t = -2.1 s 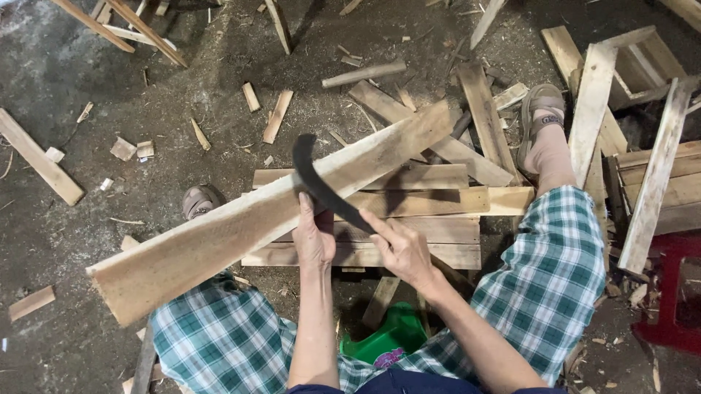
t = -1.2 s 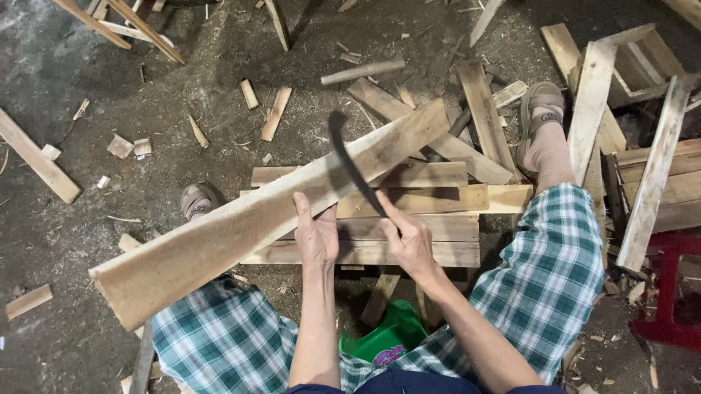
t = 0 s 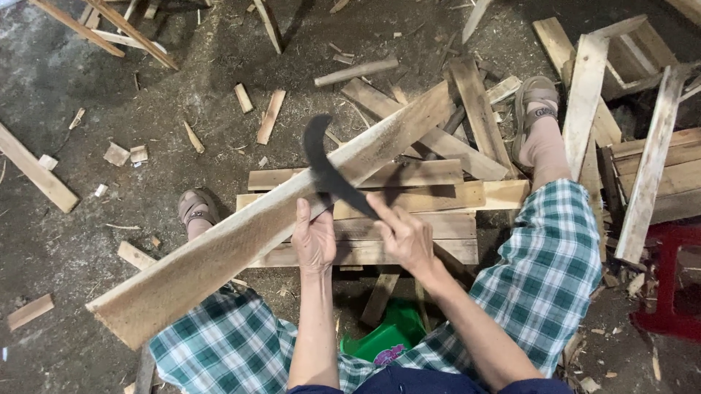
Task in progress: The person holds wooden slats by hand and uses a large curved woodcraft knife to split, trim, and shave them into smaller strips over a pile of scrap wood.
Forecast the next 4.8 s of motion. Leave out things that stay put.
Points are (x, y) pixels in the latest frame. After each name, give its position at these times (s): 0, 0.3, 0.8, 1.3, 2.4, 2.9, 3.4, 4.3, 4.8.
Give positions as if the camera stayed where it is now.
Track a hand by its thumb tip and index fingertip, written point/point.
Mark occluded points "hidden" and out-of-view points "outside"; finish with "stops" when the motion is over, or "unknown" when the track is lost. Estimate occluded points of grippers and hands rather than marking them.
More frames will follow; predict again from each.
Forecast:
long pale wooden slat: (287, 208) (287, 205) (292, 201) (271, 195) (376, 173) (338, 153) (339, 160) (325, 185) (327, 185)
large curved black knife: (352, 197) (351, 199) (373, 178) (450, 151) (529, 168) (437, 155) (342, 204) (365, 193) (342, 224)
left hand: (297, 199)/(299, 184) (293, 198)/(297, 184) (292, 203)/(299, 191) (251, 204)/(263, 193) (233, 207)/(255, 198) (290, 195)/(275, 179) (312, 210)/(316, 204) (317, 206)/(312, 191) (321, 206)/(316, 193)
right hand: (378, 222)/(371, 201) (377, 223)/(368, 201) (388, 209)/(383, 183) (432, 180)/(438, 159) (494, 156)/(503, 172) (448, 168)/(429, 152) (370, 226)/(360, 204) (385, 211)/(372, 194) (375, 243)/(363, 229)

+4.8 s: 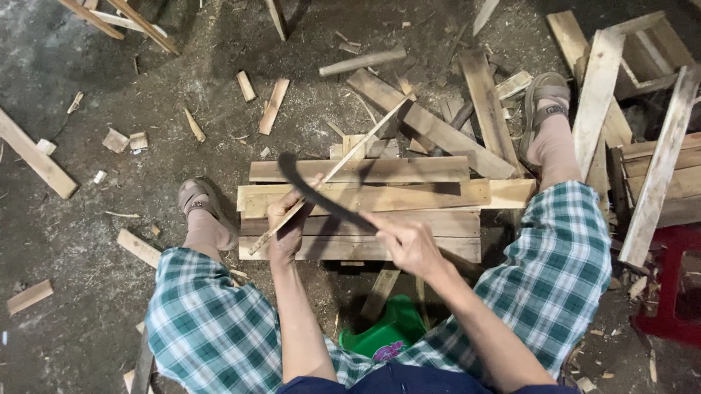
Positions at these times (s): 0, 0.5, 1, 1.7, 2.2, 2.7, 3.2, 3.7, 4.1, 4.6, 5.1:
large curved black knife: (345, 214) (365, 189) (359, 194) (377, 175) (409, 174) (391, 186) (389, 186) (389, 181) (387, 182) (380, 187) (391, 187)
left hand: (324, 195)/(319, 182) (320, 196)/(319, 181) (318, 197)/(314, 182) (320, 196)/(317, 181) (321, 196)/(320, 181) (327, 194)/(329, 178) (330, 196)/(333, 179) (329, 196)/(333, 182) (327, 194)/(332, 179) (327, 193)/(329, 177) (333, 187)/(335, 168)
right hand: (378, 234)/(366, 220) (390, 209)/(376, 192) (384, 215)/(369, 194) (392, 195)/(381, 177) (413, 176)/(410, 184) (398, 187)/(393, 199) (397, 189)/(392, 202) (399, 184)/(393, 196) (396, 185)/(392, 196) (386, 191)/(382, 206) (401, 186)/(393, 203)

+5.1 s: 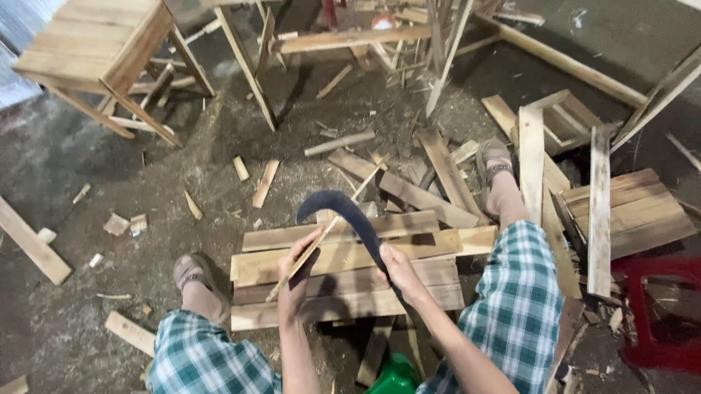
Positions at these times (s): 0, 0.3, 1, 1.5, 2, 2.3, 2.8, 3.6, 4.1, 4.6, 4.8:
large curved black knife: (373, 247) (377, 245) (380, 243) (378, 235) (377, 238) (376, 237) (380, 237) (378, 237) (384, 232) (351, 269) (352, 266)
left hand: (321, 249)/(322, 233) (325, 253)/(326, 234) (298, 251)/(302, 234) (299, 245)/(296, 236) (298, 253)/(309, 238) (331, 240)/(319, 239) (318, 242)/(328, 239) (323, 240)/(327, 239) (318, 238)/(328, 236) (319, 253)/(322, 234) (318, 253)/(322, 234)
right hand: (383, 246)/(378, 262) (385, 247)/(385, 264) (389, 246)/(384, 264) (386, 249)/(378, 253) (380, 252)/(381, 265) (380, 248)/(377, 263) (384, 247)/(378, 259) (384, 248)/(376, 260) (388, 246)/(379, 256) (357, 279)/(358, 285) (359, 279)/(363, 288)

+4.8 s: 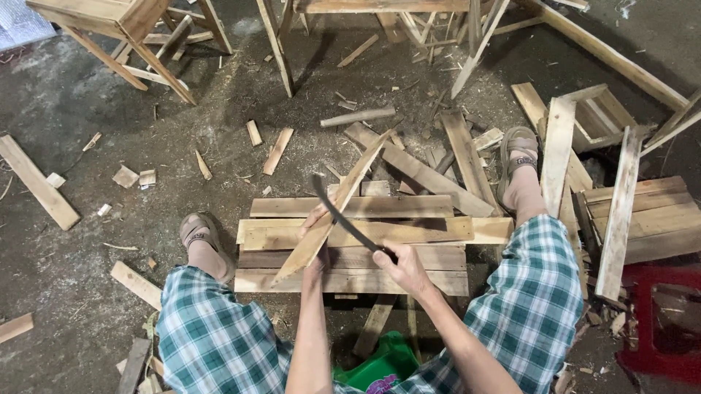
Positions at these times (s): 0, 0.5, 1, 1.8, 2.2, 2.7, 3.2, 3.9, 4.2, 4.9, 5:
long pale wooden slat: (334, 206) (338, 200) (341, 203) (338, 213) (332, 217) (316, 216) (321, 225) (322, 227) (315, 231) (310, 232) (315, 229)
large curved black knife: (363, 240) (367, 231) (390, 214) (490, 197) (570, 237) (385, 227) (350, 262) (360, 250) (357, 253) (386, 225) (387, 225)
left hand: (329, 223)/(334, 205) (324, 226)/(334, 207) (317, 235)/(331, 214) (332, 221)/(339, 205) (330, 226)/(333, 205) (334, 211)/(327, 206) (346, 216)/(346, 204) (339, 223)/(336, 215) (330, 226)/(330, 222) (333, 220)/(332, 212) (336, 218)/(333, 210)
right hand: (369, 252)/(372, 262) (375, 243)/(373, 254) (393, 227)/(391, 239) (478, 219)/(467, 229) (584, 255)/(541, 226) (391, 238)/(385, 257) (360, 278)/(360, 275) (374, 264)/(368, 257) (372, 267)/(370, 259) (391, 240)/(389, 248) (394, 239)/(387, 249)

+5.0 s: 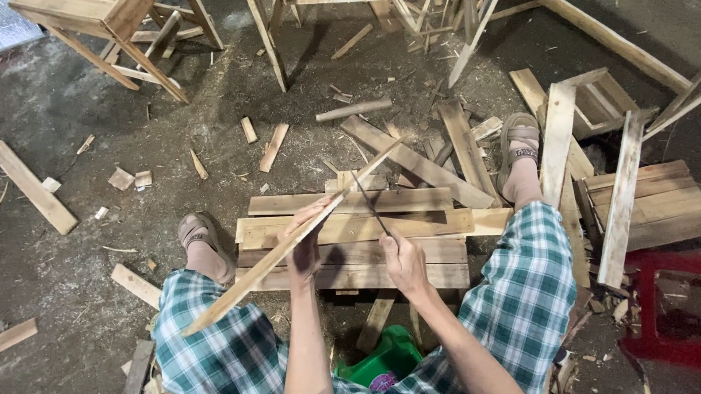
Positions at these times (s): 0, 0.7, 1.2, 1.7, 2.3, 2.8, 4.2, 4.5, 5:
long pale wooden slat: (306, 230) (292, 206) (284, 219) (288, 221) (290, 217) (294, 201) (314, 214) (311, 215) (310, 219)
large curved black knife: (380, 222) (373, 223) (341, 247) (335, 249) (369, 226) (390, 218) (351, 236) (355, 231) (369, 216)
left hand: (326, 218)/(323, 210) (279, 217)/(205, 221) (226, 263)/(211, 235) (209, 277)/(213, 242) (204, 267)/(206, 242) (246, 227)/(263, 196) (303, 209)/(305, 210) (301, 212)/(306, 210) (296, 215)/(306, 210)
right hand: (386, 237)/(381, 247) (378, 238)/(375, 252) (350, 265)/(359, 266) (342, 272)/(359, 268) (369, 244)/(374, 239) (392, 231)/(392, 241) (360, 256)/(365, 252) (365, 248)/(366, 249) (371, 234)/(375, 239)

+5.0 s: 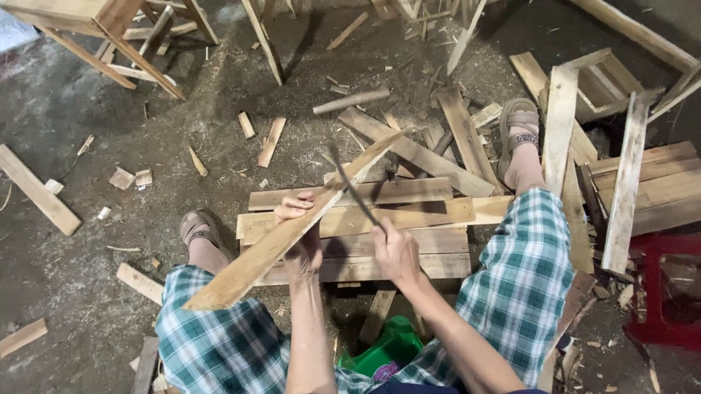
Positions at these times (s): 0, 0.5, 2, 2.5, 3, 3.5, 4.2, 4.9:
long pale wooden slat: (305, 218) (299, 228) (298, 195) (287, 192) (290, 186) (248, 228) (244, 220) (258, 230)
large curved black knife: (366, 211) (376, 207) (404, 191) (392, 197) (398, 191) (345, 209) (339, 220) (357, 200)
left hand: (289, 214)/(300, 209) (280, 225)/(297, 215) (356, 217)/(344, 201) (355, 225)/(344, 208) (360, 223)/(347, 205) (327, 225)/(311, 213) (328, 223)/(317, 206) (341, 225)/(333, 217)
right hand: (368, 230)/(373, 235) (376, 223)/(380, 225) (382, 218)/(380, 215) (354, 220)/(360, 207) (366, 208)/(369, 206) (357, 226)/(352, 197) (352, 233)/(339, 209) (365, 215)/(360, 192)

